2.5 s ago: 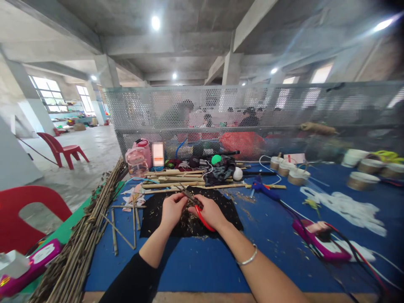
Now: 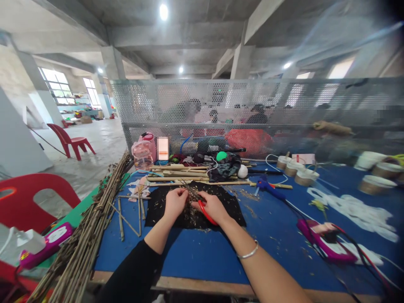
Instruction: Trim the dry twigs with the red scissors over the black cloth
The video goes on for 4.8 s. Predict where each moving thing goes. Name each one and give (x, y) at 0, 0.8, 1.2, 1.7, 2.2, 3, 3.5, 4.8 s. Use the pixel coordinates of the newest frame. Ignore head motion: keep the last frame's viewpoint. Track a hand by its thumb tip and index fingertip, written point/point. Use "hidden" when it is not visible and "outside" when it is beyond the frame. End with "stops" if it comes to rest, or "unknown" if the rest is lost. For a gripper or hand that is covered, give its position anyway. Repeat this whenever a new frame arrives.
red and yellow scissors: (200, 203) (202, 199) (202, 201) (217, 196) (221, 192) (218, 194) hidden (206, 202)
thin dry twig: (125, 221) (128, 206) (80, 208) (201, 187) (198, 189) (202, 197) (179, 191) (169, 200)
thin dry twig: (140, 215) (139, 209) (91, 210) (197, 185) (177, 186) (199, 194) (175, 192) (166, 203)
left hand: (189, 190)/(189, 194) (139, 210)/(137, 211) (112, 205)/(111, 204) (196, 185)/(198, 186) (190, 183)/(189, 185) (200, 193)/(199, 193) (196, 188)/(196, 188) (190, 185)/(190, 180)
right hand: (195, 203)/(195, 198) (197, 201)/(198, 192) (196, 201)/(197, 193) (210, 187)/(207, 186) (211, 186)/(213, 182) (211, 190)/(209, 185) unknown

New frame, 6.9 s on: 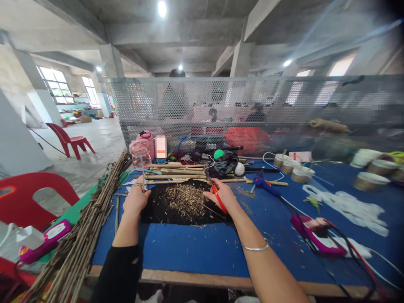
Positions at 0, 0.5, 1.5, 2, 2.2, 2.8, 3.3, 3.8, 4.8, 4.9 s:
red and yellow scissors: (214, 190) (209, 201) (216, 187) (202, 196) (201, 197) (200, 198) stops
thin dry twig: (213, 211) (212, 212) (214, 204) (194, 219) (195, 219) (198, 225) (199, 225) (197, 221) stops
thin dry twig: (143, 184) (137, 196) stops
left hand: (149, 190)/(146, 191) (168, 190)/(171, 189) (191, 185)/(189, 177) (190, 188)/(191, 184) (194, 193)/(194, 190) (196, 195)/(197, 192) (197, 198)/(198, 193) (194, 195)/(195, 191) stops
right hand: (204, 194)/(207, 184) (208, 205)/(201, 193) (208, 192)/(209, 181) (192, 199)/(194, 189) stops

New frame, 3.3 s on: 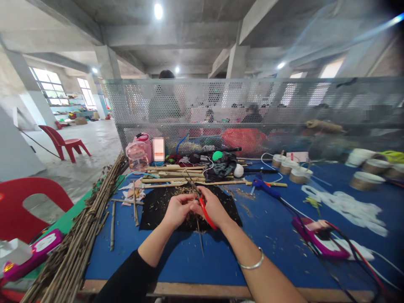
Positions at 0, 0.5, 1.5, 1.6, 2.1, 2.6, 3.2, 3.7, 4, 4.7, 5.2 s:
thin dry twig: (199, 231) (197, 227) (195, 226) (195, 225) (194, 222) stops
left hand: (198, 203)/(198, 197) (194, 199)/(195, 195) (193, 197)/(197, 196) (194, 197)/(197, 194) (192, 196)/(195, 192) (191, 194)/(195, 198) (192, 195)/(195, 192) (191, 195)/(196, 198) (191, 194)/(194, 192) (192, 195)/(195, 194) (191, 194)/(191, 190)
right hand: (191, 206)/(195, 188) (191, 205)/(194, 191) (190, 207)/(193, 190) (190, 206)/(193, 189) (191, 204)/(193, 195) (187, 207)/(193, 192) (190, 203)/(191, 196) (187, 205)/(192, 191) (188, 205)/(192, 193) (187, 207)/(193, 189) (188, 205)/(192, 194)

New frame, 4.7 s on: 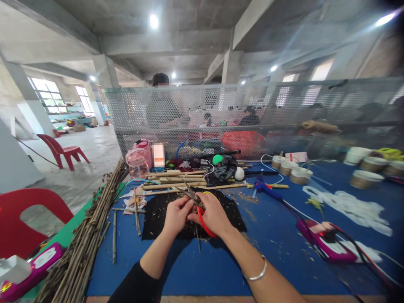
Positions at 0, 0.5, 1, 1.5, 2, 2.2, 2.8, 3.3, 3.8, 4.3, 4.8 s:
right hand: (190, 214)/(195, 194) (191, 212)/(194, 200) (189, 215)/(194, 196) (187, 214)/(193, 197) (187, 213)/(192, 197) (188, 213)/(193, 197) (187, 212)/(192, 197) (188, 213)/(192, 196) (191, 210)/(191, 202) stops

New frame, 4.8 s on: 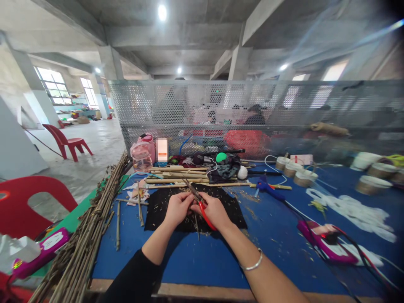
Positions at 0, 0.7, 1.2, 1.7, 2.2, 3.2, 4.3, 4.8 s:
thin dry twig: (197, 223) (196, 221) (197, 220) (197, 221) (196, 221) (195, 220) (195, 218) (194, 214)

